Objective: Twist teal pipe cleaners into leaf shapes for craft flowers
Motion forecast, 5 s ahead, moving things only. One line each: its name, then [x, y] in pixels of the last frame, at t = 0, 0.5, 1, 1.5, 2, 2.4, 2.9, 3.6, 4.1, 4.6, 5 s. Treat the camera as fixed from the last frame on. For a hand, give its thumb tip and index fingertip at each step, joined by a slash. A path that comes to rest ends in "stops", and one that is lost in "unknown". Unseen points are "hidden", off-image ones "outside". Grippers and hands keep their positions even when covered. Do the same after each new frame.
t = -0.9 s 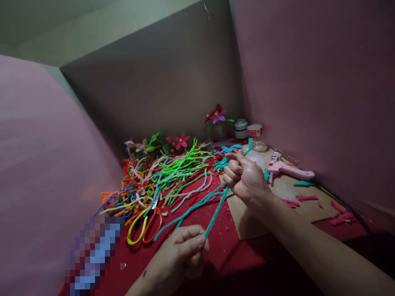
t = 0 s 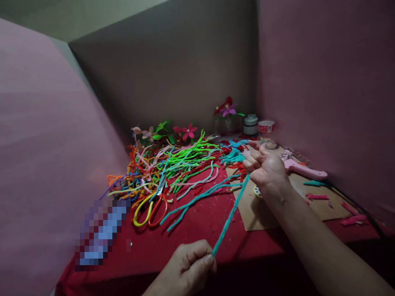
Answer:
teal pipe cleaner: [237, 201] [210, 194] [207, 196] stops
teal pipe cleaner: [199, 198] [199, 198] [199, 198] [199, 198] [199, 198] [199, 198] [199, 198] [187, 197] [204, 196] stops
light blue pipe cleaner: hidden hidden hidden hidden hidden [109, 164] [120, 174] [163, 164] stops
left hand: [216, 258]/[213, 278] [175, 216]/[176, 222] [175, 213]/[173, 218] [115, 189]/[122, 188] unknown
right hand: [260, 144]/[253, 143] [242, 157]/[239, 156] [230, 158]/[228, 162] [182, 213]/[185, 222] [189, 213]/[188, 219] [187, 214]/[187, 219] [166, 206]/[169, 218] [184, 188]/[184, 187] [224, 184]/[223, 183] [222, 183]/[223, 182] [224, 173]/[222, 173]

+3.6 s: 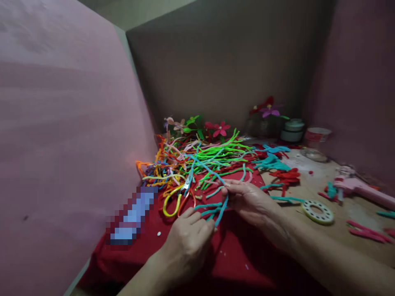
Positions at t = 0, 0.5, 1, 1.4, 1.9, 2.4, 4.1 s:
teal pipe cleaner: [225, 196] [237, 198] [238, 197] [244, 195] [235, 198] [239, 197] [239, 197]
light blue pipe cleaner: [196, 161] [196, 161] [196, 161] [196, 161] [175, 143] [167, 130] hidden
left hand: [209, 230]/[212, 231] [204, 213]/[202, 218] [202, 213]/[200, 220] [196, 212]/[191, 226] [154, 156]/[158, 158] [154, 146]/[158, 145] unknown
right hand: [225, 186]/[225, 184] [265, 190]/[264, 189] [264, 189]/[262, 188] [272, 178]/[268, 178] [252, 173]/[247, 176] [236, 223]/[229, 226] [235, 225]/[230, 227]

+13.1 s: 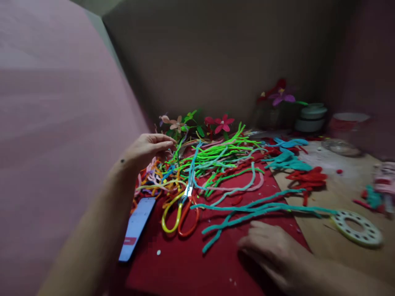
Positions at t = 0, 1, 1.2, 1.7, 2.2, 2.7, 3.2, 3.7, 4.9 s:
teal pipe cleaner: [272, 209] [254, 198] [247, 188] [249, 186] [260, 197] [271, 191] [284, 187] [286, 202] [268, 202]
teal pipe cleaner: [250, 206] [248, 198] [241, 190] [254, 182] [264, 191] [274, 187] [287, 184] [287, 197] [269, 198]
teal pipe cleaner: [262, 209] [249, 200] [242, 192] [248, 189] [259, 199] [270, 194] [283, 190] [288, 206] [268, 206]
left hand: [175, 146]/[178, 146] [238, 202]/[240, 206] [236, 194]/[236, 204] [264, 191]/[252, 197] [269, 203]/[267, 212] [263, 204]/[258, 215] [263, 215]/[254, 220] [256, 222]/[265, 212] [272, 211]/[265, 216]
right hand: [249, 254]/[248, 263] [269, 277]/[268, 275] [270, 279]/[267, 274] [262, 198]/[249, 197] [272, 187]/[257, 191] [295, 165]/[295, 172] [291, 170]/[295, 176] [285, 182]/[286, 188] [276, 187]/[269, 189]

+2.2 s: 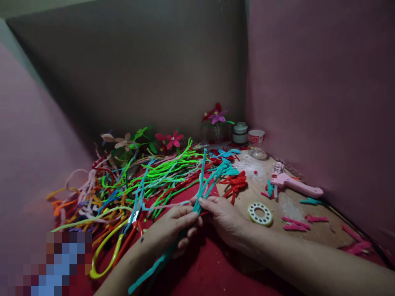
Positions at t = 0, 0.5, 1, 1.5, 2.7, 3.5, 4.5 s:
teal pipe cleaner: [196, 210] [206, 201] [215, 196] [218, 209] [204, 213] [207, 220] [187, 203]
teal pipe cleaner: [197, 204] [205, 198] [214, 193] [216, 205] [203, 208] [206, 215] [185, 202]
teal pipe cleaner: [195, 212] [205, 205] [214, 199] [219, 212] [205, 216] [209, 224] [188, 205]
left hand: [200, 214]/[201, 224] [196, 217]/[193, 228] [195, 228]/[189, 235] [188, 237]/[198, 224] [205, 220]/[201, 228] [209, 221]/[202, 238] [154, 224]/[156, 230]
right hand: [200, 200]/[193, 205] [217, 177]/[218, 182] [216, 181]/[218, 186] [212, 192]/[212, 198] [206, 198]/[201, 201] [203, 202]/[198, 207] [216, 191]/[215, 187]

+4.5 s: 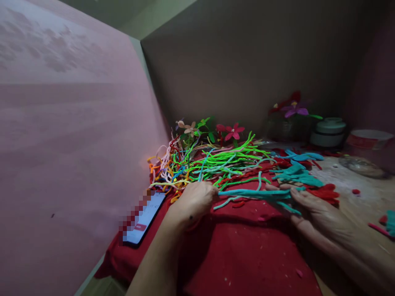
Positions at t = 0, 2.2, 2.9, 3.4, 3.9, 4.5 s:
teal pipe cleaner: [247, 193] [278, 201] [271, 224] [262, 211] [259, 197] [260, 191]
teal pipe cleaner: [244, 192] [249, 196] [255, 194] [259, 193] stops
teal pipe cleaner: [247, 196] [252, 205] [253, 203] stops
left hand: [216, 200]/[216, 206] [242, 208]/[235, 215] unknown
right hand: [290, 192]/[289, 187] [270, 208]/[261, 212] [270, 208]/[265, 217] [279, 197]/[275, 194] [294, 186]/[281, 184] [264, 217]/[268, 233]

